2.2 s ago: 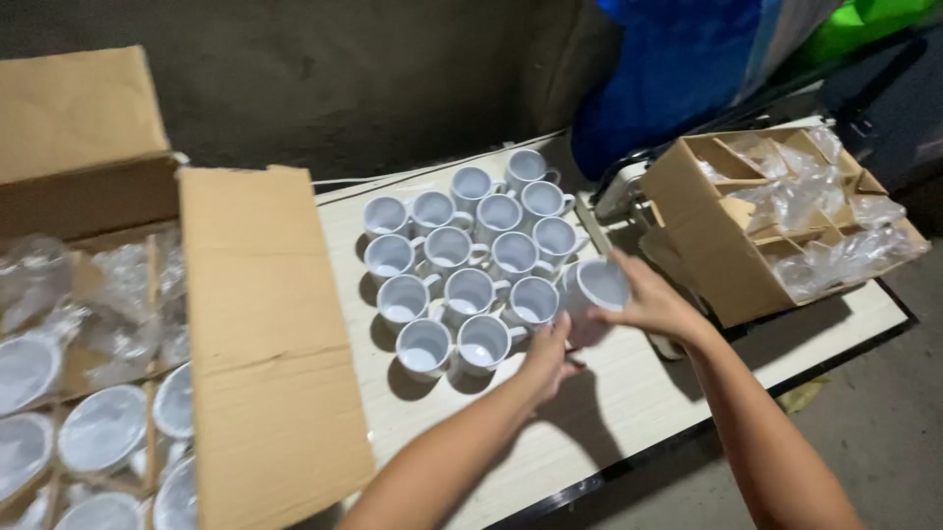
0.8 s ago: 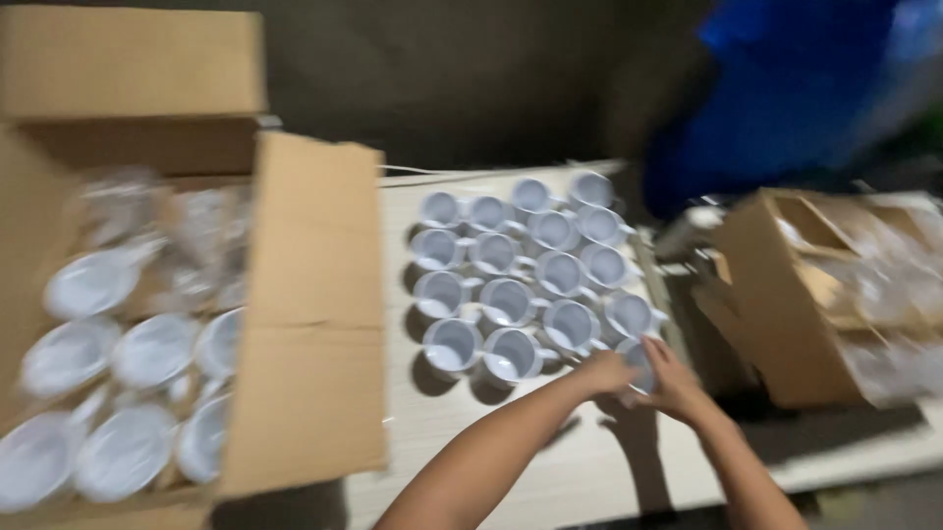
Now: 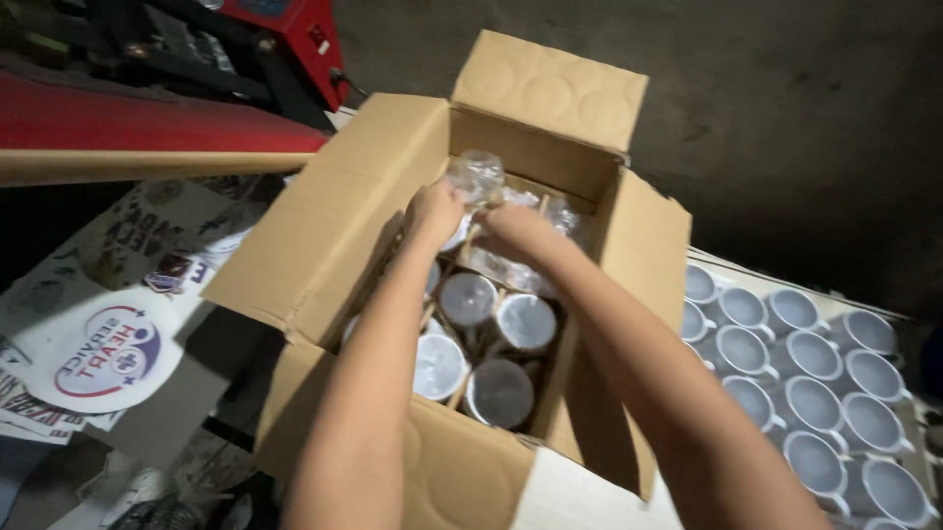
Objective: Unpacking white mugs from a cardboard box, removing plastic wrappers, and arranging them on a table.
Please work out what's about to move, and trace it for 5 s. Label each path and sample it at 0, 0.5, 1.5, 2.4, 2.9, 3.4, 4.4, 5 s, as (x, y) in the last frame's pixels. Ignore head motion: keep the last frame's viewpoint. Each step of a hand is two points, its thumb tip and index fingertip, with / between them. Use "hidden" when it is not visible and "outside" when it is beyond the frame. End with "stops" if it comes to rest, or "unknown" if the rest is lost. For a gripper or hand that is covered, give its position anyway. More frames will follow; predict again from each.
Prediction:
white mug: (455, 230) (444, 228) (446, 165) (475, 202) (453, 182) (491, 158) (483, 188) (502, 173)
clear plastic wrapper: (457, 230) (450, 227) (454, 166) (479, 185) (456, 168) (464, 167) (446, 235) (446, 229)
left hand: (461, 191)/(455, 197) (433, 190)/(423, 203) (395, 146)/(439, 157) (435, 153)/(482, 161) (395, 160)/(437, 154) (432, 158)/(431, 139) (466, 239)/(455, 216) (473, 237)/(470, 228)
right hand: (470, 242)/(475, 222) (431, 249)/(433, 253) (454, 208)/(450, 198) (532, 161)/(524, 164) (514, 175)/(505, 160) (527, 172)/(517, 173) (507, 197)/(504, 214) (523, 195)/(513, 218)

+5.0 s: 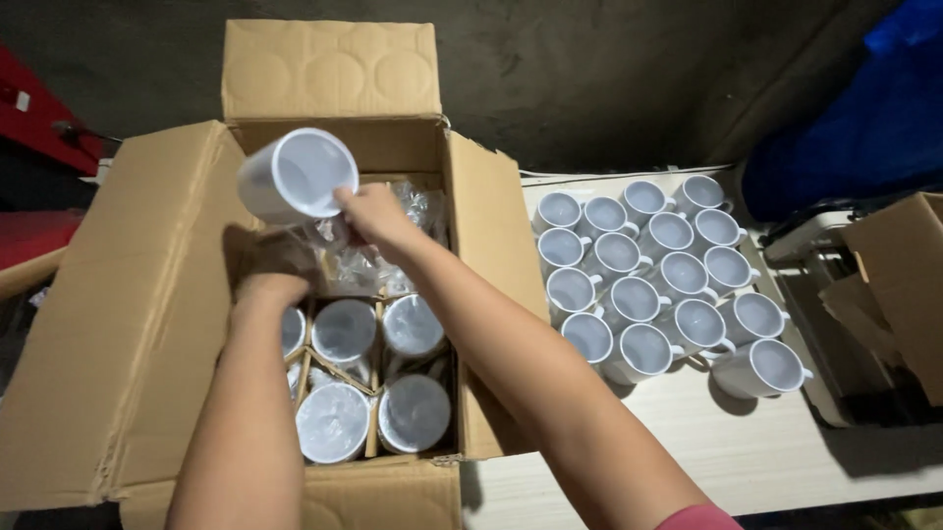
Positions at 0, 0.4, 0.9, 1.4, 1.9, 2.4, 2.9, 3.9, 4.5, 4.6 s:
large cardboard box with dividers: (339, 302) (339, 302) (339, 302) (358, 297) (345, 301) (344, 314) (318, 317) (325, 313) (305, 299) (300, 303)
white mug: (299, 177) (470, 117) (534, 191) (536, 207) (535, 214) hidden hidden (517, 227) stops
left hand: (312, 253)/(307, 243) (506, 259)/(491, 258) (515, 246)/(511, 248) (530, 247)/(524, 244) (548, 239)/(537, 236) (449, 168)/(451, 160) (263, 290)/(262, 287) (205, 269)/(187, 266) (171, 261)/(140, 262) (165, 261)/(132, 261)
right hand: (337, 192)/(339, 220) (509, 132)/(493, 144) (538, 207)/(536, 225) (533, 225)/(528, 234) (533, 227)/(524, 240) (581, 121)/(581, 116) (437, 186)/(436, 173) (443, 261)/(449, 213) (427, 261)/(424, 208) (414, 276)/(415, 217)

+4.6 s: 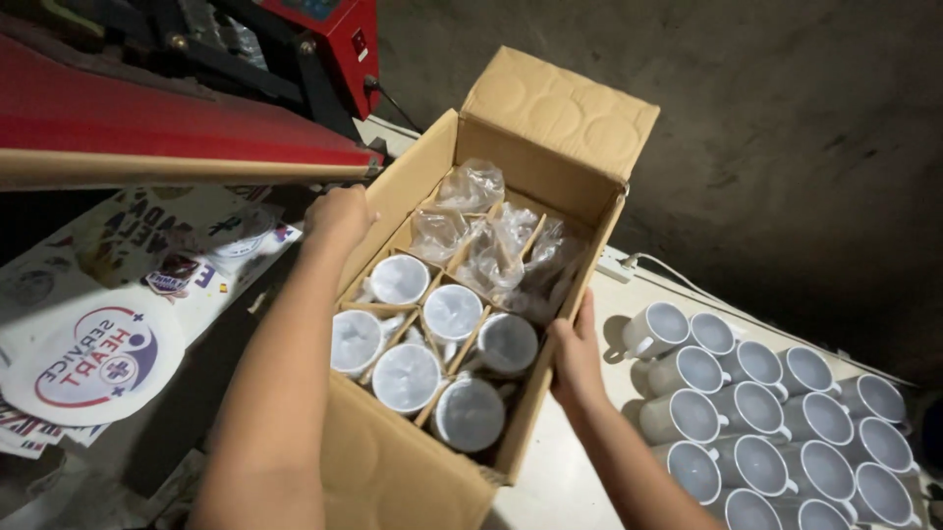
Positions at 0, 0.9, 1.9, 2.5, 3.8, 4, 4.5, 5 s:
large cardboard box with dividers: (460, 297) (451, 314) stops
white mug: (398, 280) (398, 280) (402, 270) (470, 240) (455, 221) (448, 221) (460, 230) (491, 218)
clear plastic wrapper: (395, 281) (395, 281) (401, 271) (468, 243) (457, 238) (455, 231) (456, 238) (483, 235)
left hand: (379, 216)/(358, 206) (406, 230)/(406, 225) (381, 241)/(381, 238) (438, 220)/(424, 216) (393, 183)/(457, 197) (386, 180)/(430, 195) (393, 193)/(408, 195) (477, 256)/(462, 194)
right hand: (554, 325)/(578, 276) (580, 316)/(598, 288) (481, 267)/(481, 255) (488, 247)/(488, 211) (529, 215)/(529, 206) (504, 227)/(510, 205) (500, 233)/(485, 232) (523, 226)/(507, 223)

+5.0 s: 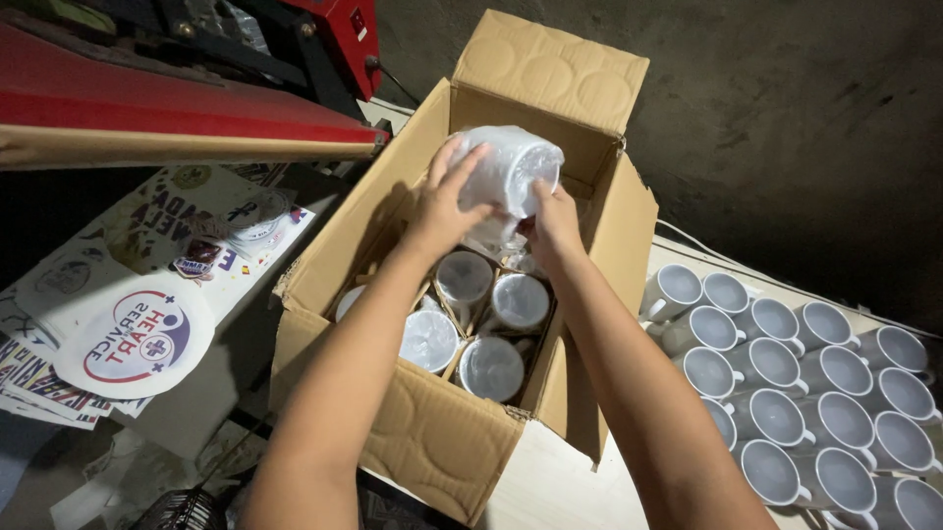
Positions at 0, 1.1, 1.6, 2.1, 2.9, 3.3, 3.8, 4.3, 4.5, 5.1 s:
white mug: (508, 172) (521, 158) (534, 157) (523, 163) (516, 170) (541, 173) (759, 252) (687, 329) (664, 335) (664, 337)
clear plastic wrapper: (501, 188) (472, 215) (430, 222) (413, 232) hidden hidden (398, 251) stops
left hand: (496, 210)/(480, 149) (472, 184)/(471, 178) (423, 243)/(416, 237) (417, 249)/(406, 251) (466, 169)/(464, 142) (511, 174)/(511, 165) (707, 237)/(698, 246) (682, 308)/(665, 294) (670, 335)/(653, 320) (640, 366)/(636, 357)
right hand: (539, 180)/(524, 178) (531, 182)/(519, 182) (536, 180)/(522, 181) (540, 187)/(526, 188) (541, 187)/(522, 190) (580, 183)/(579, 176) (746, 276)/(818, 220) (657, 344)/(708, 313) (638, 354)/(681, 321) (660, 345)/(678, 320)

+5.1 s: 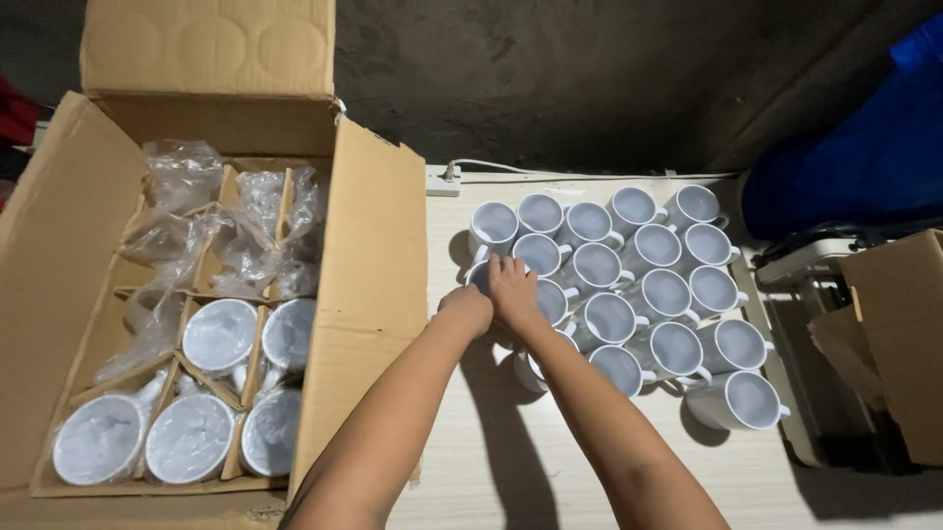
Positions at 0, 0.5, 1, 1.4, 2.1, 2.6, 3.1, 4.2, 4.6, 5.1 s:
white mug: (486, 280) (486, 278) (457, 316) stops
white mug: (221, 336) (221, 336) (221, 336) (221, 336) (235, 341) (189, 322) (162, 262) (88, 234) (71, 222) (91, 221)
clear plastic wrapper: (221, 339) (221, 339) (221, 339) (221, 339) (236, 344) (197, 339) (157, 292) (106, 256) (76, 252) (101, 255)
left hand: (476, 319)/(473, 309) (480, 314)/(478, 303) (363, 207)/(371, 199) (200, 284)/(201, 272) (211, 308)/(219, 304) (156, 299)/(146, 294) (55, 246)/(95, 248) outside/(72, 217) outside/(67, 220) (12, 270)/(88, 224)
right hand: (490, 286)/(496, 255) (494, 284)/(497, 250) (433, 186)/(439, 167) (179, 322)/(163, 282) (227, 314)/(231, 297) (191, 299)/(225, 275) (187, 239)/(204, 237) (186, 205)/(182, 195) (141, 288)/(132, 278) (137, 293)/(99, 286)

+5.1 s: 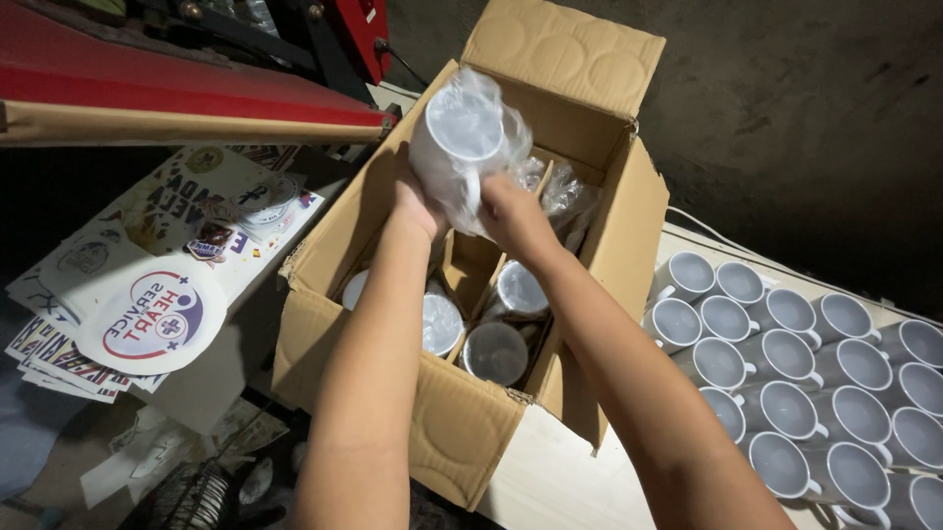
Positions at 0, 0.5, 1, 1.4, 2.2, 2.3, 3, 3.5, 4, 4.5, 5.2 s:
white mug: (458, 135) (445, 133) (456, 138) (471, 140) (519, 136) (530, 133) (579, 125) (555, 129) (555, 134) (773, 207) (666, 394)
clear plastic wrapper: (471, 159) (458, 152) (459, 163) (475, 166) (483, 178) (490, 181) (504, 251) (503, 282) (491, 283) stops
left hand: (398, 148)/(442, 138) (378, 143)/(415, 129) (384, 138)/(420, 146) (397, 131)/(425, 150) (431, 177)/(411, 144) (439, 163)/(431, 123) (487, 251)/(485, 243) (490, 244)/(484, 238) (532, 166)/(491, 117) (752, 262)/(688, 164) (639, 386)/(620, 367)
right hand: (482, 193)/(472, 177) (477, 219)/(471, 205) (470, 245)/(475, 239) (580, 144)/(568, 169) (534, 169)/(520, 165) (538, 169)/(524, 166) (572, 160)/(555, 164) (561, 166)/(546, 165) (559, 169)/(549, 165) (786, 240)/(770, 233) (692, 408)/(683, 416)

